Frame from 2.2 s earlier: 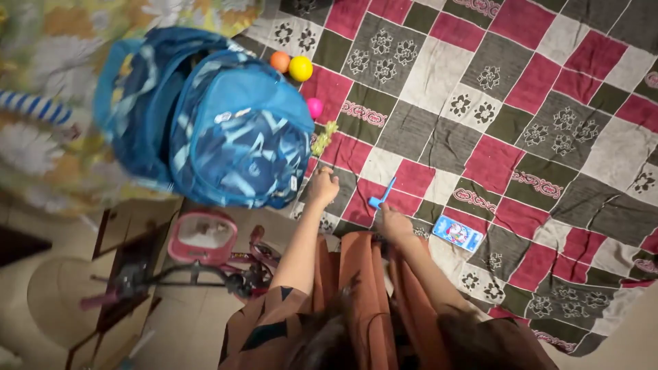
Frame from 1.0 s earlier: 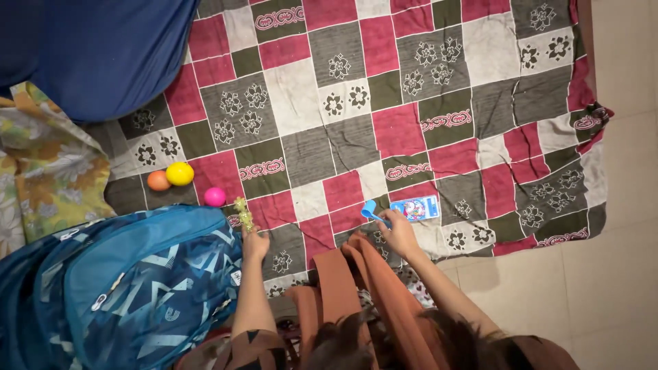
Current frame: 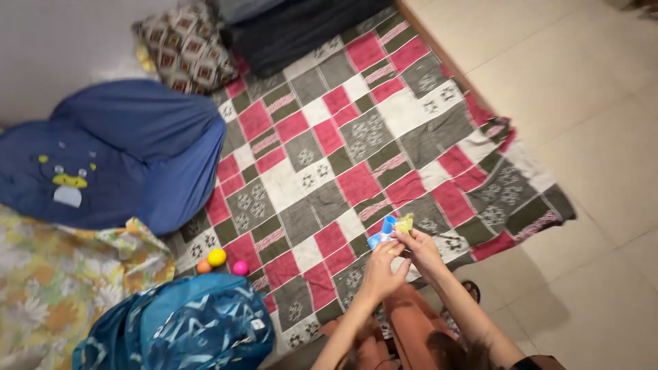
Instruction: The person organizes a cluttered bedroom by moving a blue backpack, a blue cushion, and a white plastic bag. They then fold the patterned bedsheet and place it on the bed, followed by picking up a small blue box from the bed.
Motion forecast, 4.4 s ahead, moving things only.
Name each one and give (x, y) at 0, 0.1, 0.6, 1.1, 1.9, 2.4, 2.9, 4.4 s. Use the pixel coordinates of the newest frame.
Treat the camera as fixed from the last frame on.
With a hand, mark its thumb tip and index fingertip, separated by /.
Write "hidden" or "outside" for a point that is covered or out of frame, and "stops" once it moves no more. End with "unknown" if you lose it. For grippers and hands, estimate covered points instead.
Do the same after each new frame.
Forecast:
small blue plastic scoop: (390, 225) (412, 213) (607, 244) outside outside outside outside outside
yellow-green plastic sprig: (404, 224) (424, 216) (601, 233) outside outside outside outside outside
left hand: (408, 261)/(404, 242) (427, 260)/(425, 240) (586, 240)/(554, 208) outside outside (554, 3)/(551, 4) outside (425, 3)/(423, 8)
right hand: (401, 232)/(393, 231) (425, 226)/(413, 225) (603, 253)/(584, 248) outside outside outside outside outside

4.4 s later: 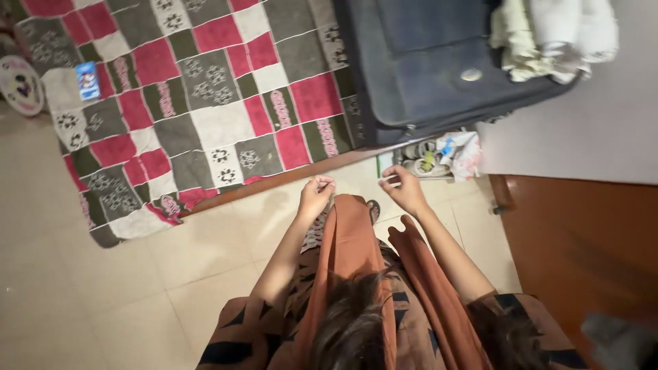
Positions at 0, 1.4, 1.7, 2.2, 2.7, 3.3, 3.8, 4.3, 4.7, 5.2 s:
left hand: (333, 182)/(333, 180) (273, 166)/(272, 165) (272, 143)/(270, 143) (379, 67)/(372, 69) (411, 54)/(411, 29) (395, 42)/(392, 23) (371, 51)/(365, 36) (277, 95)/(285, 90) (146, 223)/(172, 228) (77, 329)/(88, 317)
right hand: (382, 183)/(387, 177) (295, 127)/(295, 124) (317, 102)/(336, 90) (400, 77)/(435, 65) (462, 38)/(458, 32) (465, 25)/(473, 22) (471, 10)/(476, 6) (345, 43)/(353, 42) (197, 167)/(220, 168) (122, 211)/(122, 209)

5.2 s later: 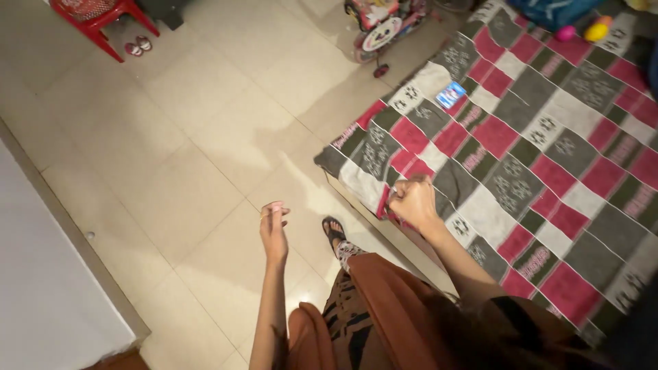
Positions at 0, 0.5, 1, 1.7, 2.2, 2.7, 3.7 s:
left hand: (277, 206)/(282, 204) (234, 121)/(231, 120) (246, 38)/(246, 35) (368, 10)/(370, 8) outside outside outside
right hand: (398, 195)/(404, 197) (319, 87)/(318, 66) (340, 62)/(353, 42) (436, 49)/(458, 38) (550, 52)/(579, 49) (614, 28)/(638, 30) (599, 61)/(610, 68)

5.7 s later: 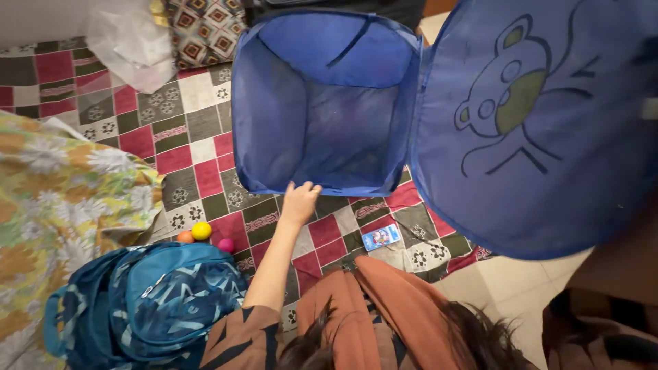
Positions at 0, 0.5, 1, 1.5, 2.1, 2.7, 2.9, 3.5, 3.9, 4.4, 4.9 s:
blue pop-up storage basket with bear lid: (360, 113) (358, 136) (342, 164) (328, 151) (324, 138) (303, 146) (294, 141) (293, 155) (309, 146) (312, 157) (299, 161)
left hand: (312, 196)/(317, 190) (396, 210)/(396, 205) (294, 270)/(295, 234) (325, 228)/(329, 219) (324, 203)/(321, 193) (302, 210)/(298, 202) (311, 186)/(307, 177) (267, 234)/(248, 219) (280, 222)/(267, 206) (283, 231)/(255, 212) (245, 249)/(220, 235)

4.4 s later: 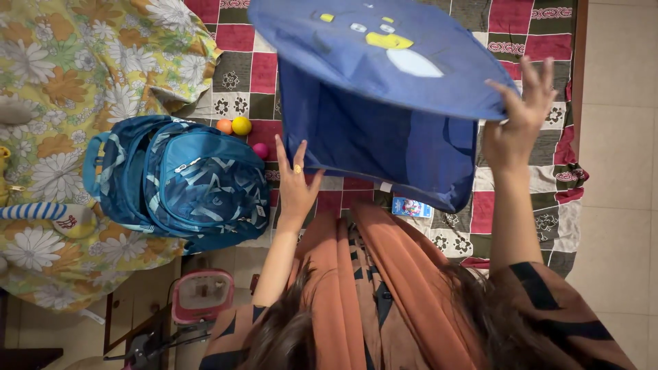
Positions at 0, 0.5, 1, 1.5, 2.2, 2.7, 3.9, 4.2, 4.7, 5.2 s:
blue pop-up storage basket with bear lid: (382, 103) (367, 101) (366, 106) (373, 116) (371, 122) (383, 60) outside outside outside outside
left hand: (322, 169)/(303, 139) (279, 170)/(260, 146) (259, 150)/(264, 135) (285, 146)/(280, 135) (277, 135)/(278, 136) (269, 36)/(271, 34) (142, 19)/outside (150, 26)/(136, 9) (156, 8)/(143, 4) outside
right hand: (496, 107)/(484, 92) (464, 161)/(477, 129) (476, 139)/(484, 128) (456, 178)/(485, 163) (458, 143)/(461, 140) (496, 47)/(496, 41) (415, 37)/(426, 25) (388, 49)/(400, 42) (378, 47)/(379, 49) outside

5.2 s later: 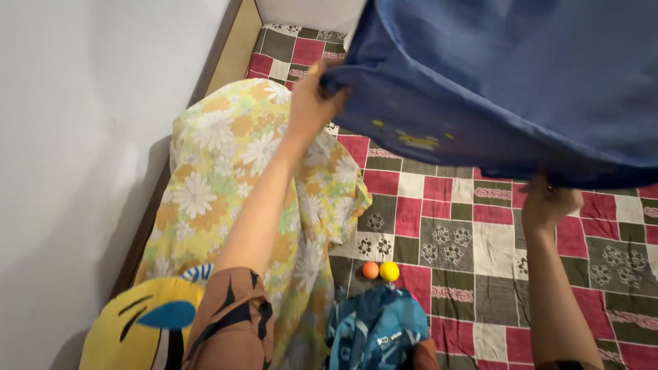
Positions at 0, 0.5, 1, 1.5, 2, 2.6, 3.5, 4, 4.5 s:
blue pop-up storage basket with bear lid: (493, 87) (376, 24) (268, 63) (272, 55) stops
left hand: (347, 91)/(340, 66) (259, 19)/(249, 6) (208, 68)/(185, 69) (216, 67)/(182, 52) (246, 98)/(231, 81) (305, 162)/(308, 147) (430, 247)/(417, 230) (429, 270)/(420, 248) (416, 246)/(424, 215)
right hand: (544, 169)/(535, 178) (427, 56)/(428, 59) (337, 92)/(344, 63) (344, 98)/(348, 80) (409, 163)/(412, 157) (550, 194)/(545, 185) (550, 273)/(561, 262) (492, 300)/(494, 263) (472, 202)/(490, 176)

